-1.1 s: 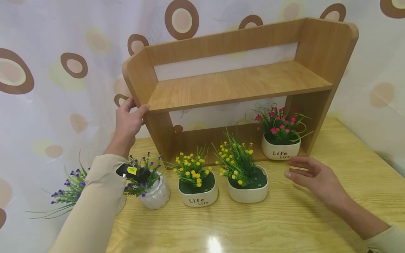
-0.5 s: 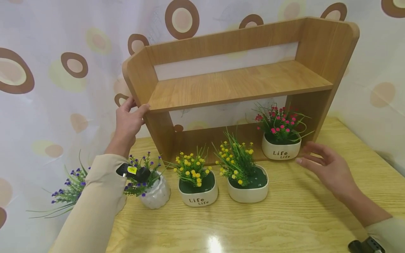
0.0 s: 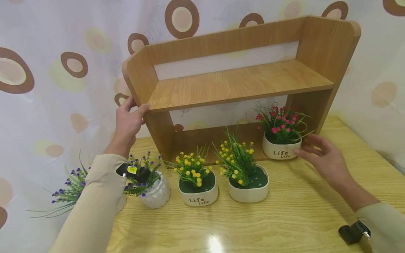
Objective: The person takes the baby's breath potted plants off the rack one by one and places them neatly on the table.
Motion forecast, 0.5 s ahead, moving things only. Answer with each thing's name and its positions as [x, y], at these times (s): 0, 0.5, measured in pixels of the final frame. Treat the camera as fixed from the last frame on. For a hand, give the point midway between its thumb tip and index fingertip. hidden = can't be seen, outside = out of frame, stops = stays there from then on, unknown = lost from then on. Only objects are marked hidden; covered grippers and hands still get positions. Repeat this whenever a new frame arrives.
right hand: [303, 142] [295, 139]

